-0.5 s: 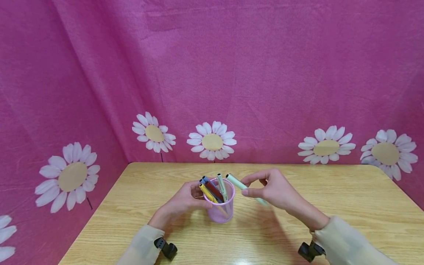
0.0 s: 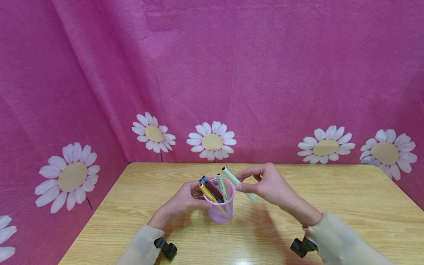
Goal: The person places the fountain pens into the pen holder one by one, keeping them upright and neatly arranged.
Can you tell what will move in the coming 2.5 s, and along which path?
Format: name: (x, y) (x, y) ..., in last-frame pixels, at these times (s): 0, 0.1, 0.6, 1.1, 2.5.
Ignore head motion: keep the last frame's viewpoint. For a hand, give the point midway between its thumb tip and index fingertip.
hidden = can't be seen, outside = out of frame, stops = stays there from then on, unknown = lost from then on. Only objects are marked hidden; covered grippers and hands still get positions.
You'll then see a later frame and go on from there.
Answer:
pale green fountain pen: (239, 185) (239, 184) (234, 180) (228, 177) (221, 185)
right hand: (236, 181) (235, 180) (231, 177) (227, 173) (221, 179)

